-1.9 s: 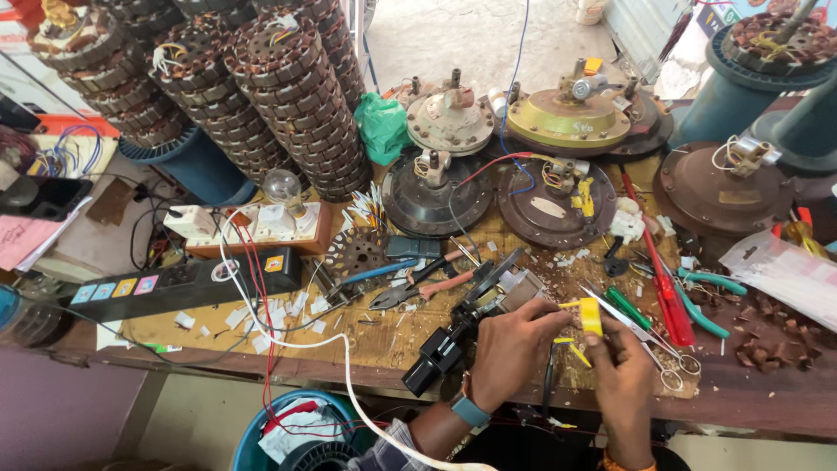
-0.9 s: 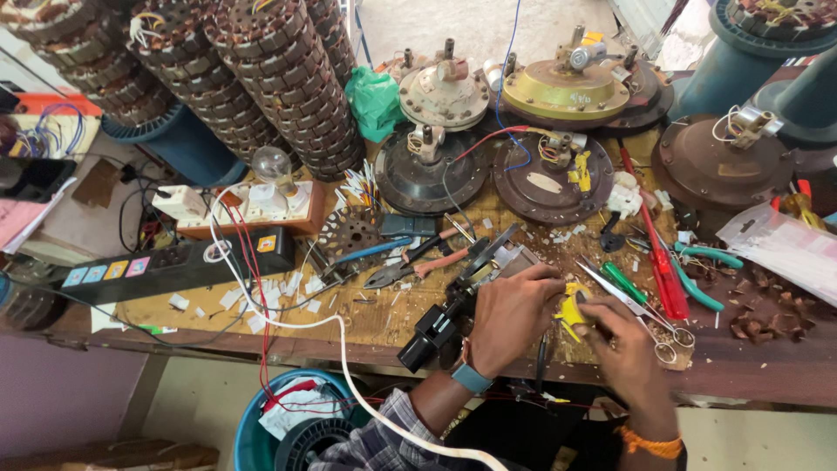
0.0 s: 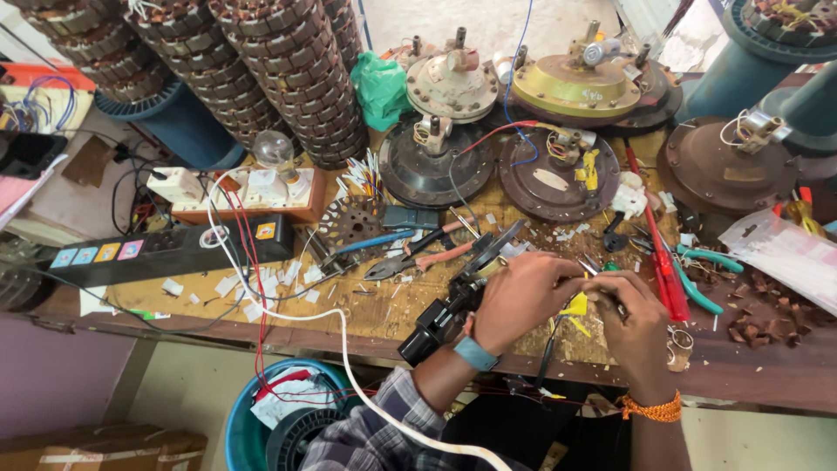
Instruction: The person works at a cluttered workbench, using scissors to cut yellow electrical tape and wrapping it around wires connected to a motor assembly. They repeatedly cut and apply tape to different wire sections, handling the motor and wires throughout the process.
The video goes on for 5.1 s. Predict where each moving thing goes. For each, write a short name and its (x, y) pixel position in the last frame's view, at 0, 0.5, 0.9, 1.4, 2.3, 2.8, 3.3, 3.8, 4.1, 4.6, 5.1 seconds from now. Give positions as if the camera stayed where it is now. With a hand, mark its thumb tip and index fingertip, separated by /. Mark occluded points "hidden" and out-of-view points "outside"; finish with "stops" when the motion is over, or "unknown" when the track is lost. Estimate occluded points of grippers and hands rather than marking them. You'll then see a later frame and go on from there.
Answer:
yellow electrical tape roll: (575, 305) (579, 303) (578, 283) (608, 280) (575, 304) (593, 273) (582, 301) (600, 276) (584, 274) (574, 296) (586, 272)
left hand: (582, 285)/(580, 273) (581, 293)/(578, 280) (574, 286)/(563, 279) (560, 296)/(576, 283) (569, 287)/(565, 277) (560, 305)/(565, 282) (565, 289)/(566, 266) (551, 304)/(573, 278) (560, 301)/(564, 284) (559, 281)/(558, 274) (565, 305)/(563, 286)
right hand: (594, 294)/(592, 283) (593, 281)/(595, 276) (576, 310)/(617, 259) (581, 331)/(621, 253) (581, 320)/(602, 273) (592, 293)/(606, 244) (589, 309)/(610, 261) (590, 311)/(629, 250) (591, 303)/(596, 248) (577, 322)/(606, 269) (598, 293)/(601, 243)

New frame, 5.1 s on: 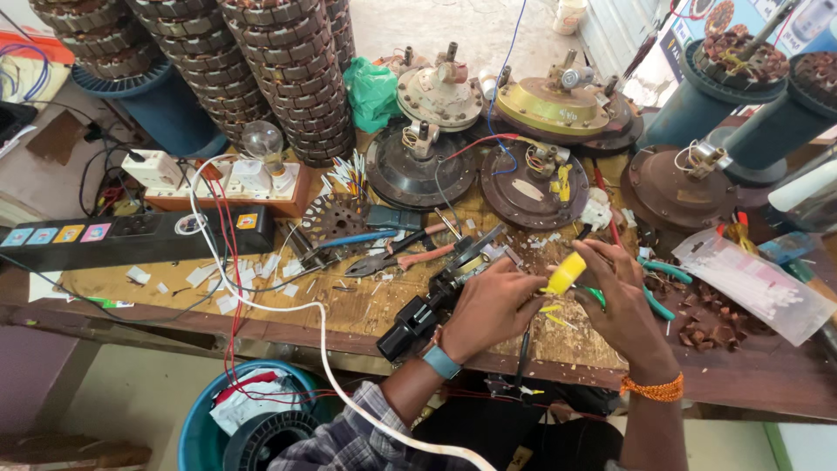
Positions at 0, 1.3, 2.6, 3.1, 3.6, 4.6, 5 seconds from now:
yellow electrical tape roll: (566, 273) (557, 301) (549, 294) (548, 306) (556, 305) (550, 296) (546, 305)
steel scissors: (605, 308) (605, 308) (605, 308) (605, 308) (626, 314) (628, 326) (624, 312)
left hand: (548, 302)/(546, 284) (554, 287)/(566, 275) (553, 277)/(554, 270) (546, 301)/(554, 281) (552, 293)/(562, 276) (554, 297)/(560, 287) (553, 294)/(568, 284)
right hand: (575, 294)/(581, 245) (563, 323)/(596, 280) (599, 349)/(623, 318) (632, 351)/(643, 296) (662, 348)/(665, 323) (659, 380)/(659, 328) (670, 364)/(668, 323)

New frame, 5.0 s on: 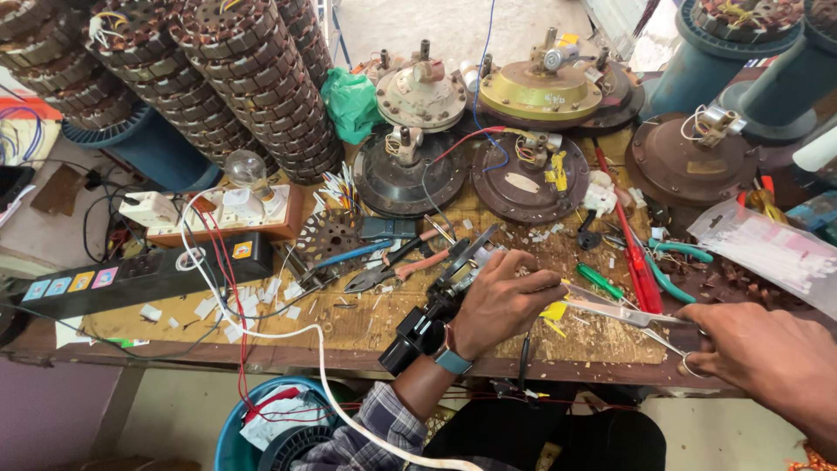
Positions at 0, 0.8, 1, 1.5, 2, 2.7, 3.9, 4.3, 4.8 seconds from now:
yellow electrical tape roll: (553, 309) (563, 298) (556, 288) (562, 283) (572, 302) (570, 309) stops
steel scissors: (633, 315) (645, 307) (639, 300) (621, 317) (606, 303) (597, 348) stops
motor wires with yellow taped ends: (547, 321) (545, 312) (546, 311) (546, 313) (542, 309) (542, 309) (547, 310) (533, 307) (537, 302)
left hand: (553, 301)/(568, 290) (553, 285)/(559, 275) (545, 288)/(559, 269) (554, 302)/(541, 288) (561, 277)/(569, 257) (510, 343)/(510, 335) (547, 370)/(559, 337) (516, 380)/(527, 376) (535, 333)/(539, 306)
right hand: (692, 366)/(688, 319) (698, 340)/(685, 314) (684, 336)/(685, 306) (658, 350)/(643, 323) (603, 312)/(609, 296) (597, 319)/(602, 306) (580, 345)/(578, 331) (542, 314)/(548, 277) (550, 314)/(588, 273)

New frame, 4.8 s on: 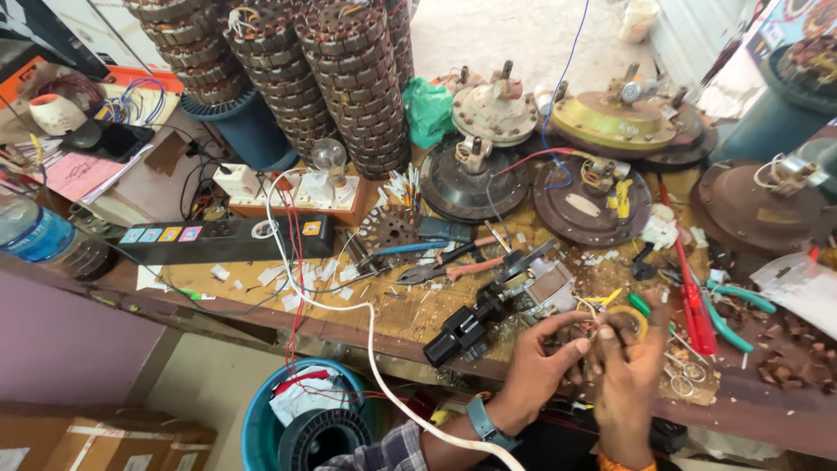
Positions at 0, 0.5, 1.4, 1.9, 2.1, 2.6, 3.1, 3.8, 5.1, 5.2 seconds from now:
motor wires with yellow taped ends: (595, 313) (598, 314) (609, 327) (614, 325) (611, 324) (620, 319) (613, 325) (620, 321) stops
left hand: (587, 343)/(593, 319) (596, 333)/(598, 322) (614, 338)/(622, 291) (609, 328)/(624, 320) (612, 330)/(619, 319) (612, 335)/(627, 322) (613, 331)/(619, 322) (611, 326)/(624, 318) (621, 327)/(632, 314) (619, 330)/(635, 318)
right hand: (602, 329)/(646, 295) (598, 332)/(629, 307) (637, 326)/(665, 298) (633, 336)/(638, 314) (641, 340)/(628, 317) (646, 332)/(636, 343) (633, 340)/(631, 320) (638, 332)/(646, 312) (650, 313)/(643, 329) (662, 315)/(645, 322)

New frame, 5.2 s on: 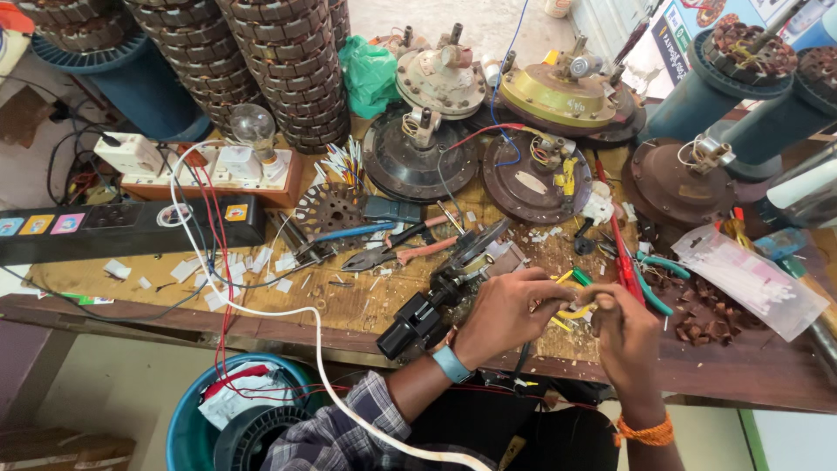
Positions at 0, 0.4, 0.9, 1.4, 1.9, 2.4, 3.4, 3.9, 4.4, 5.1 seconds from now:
left hand: (561, 306)/(576, 294) (563, 311)/(573, 297) (563, 306)/(567, 297) (548, 302)/(548, 251) (549, 296)/(559, 238) (545, 297)/(572, 242) (556, 313)/(557, 275) (558, 320)/(548, 294) (555, 303)/(565, 272) (553, 292)/(552, 278)
right hand: (598, 288)/(581, 295) (582, 308)/(582, 295) (580, 307)/(582, 298) (577, 306)/(574, 291) (571, 303)/(570, 286) (571, 303)/(572, 289) (583, 298)/(583, 293) (581, 301)/(583, 297) (569, 301)/(572, 302) (645, 330)/(640, 321)

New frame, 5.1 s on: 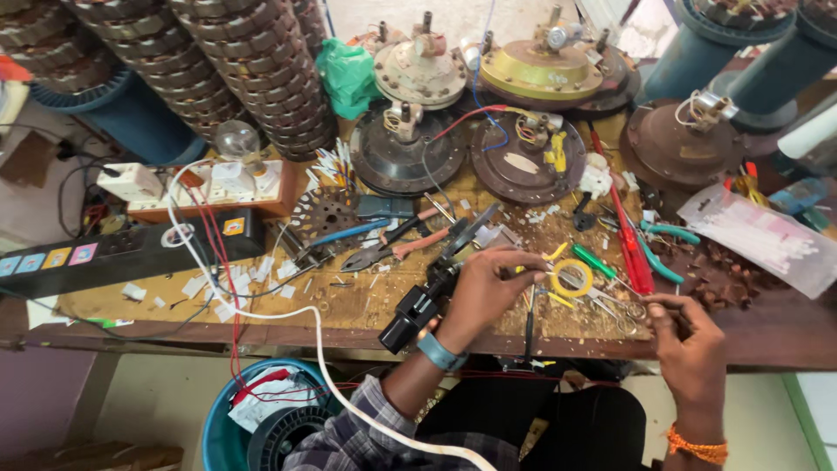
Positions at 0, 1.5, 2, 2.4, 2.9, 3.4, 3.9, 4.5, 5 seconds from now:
yellow electrical tape roll: (572, 277) (582, 317) (584, 326) (583, 328) (574, 329) (569, 339) (554, 356) (654, 332) (584, 272)
left hand: (547, 275)/(546, 261) (576, 365)/(564, 313) (553, 334)/(554, 311) (551, 326)/(547, 316) (550, 325)/(548, 311) (554, 339)/(548, 327) (554, 340)/(553, 327) (540, 304)/(529, 273) (530, 291)/(514, 250)
right hand: (653, 305)/(648, 297) (601, 328)/(568, 316) (586, 339)/(580, 320) (584, 342)/(576, 323) (585, 344)/(569, 327) (571, 361)/(578, 342) (545, 366)/(542, 355) (633, 351)/(641, 328) (554, 286)/(567, 259)

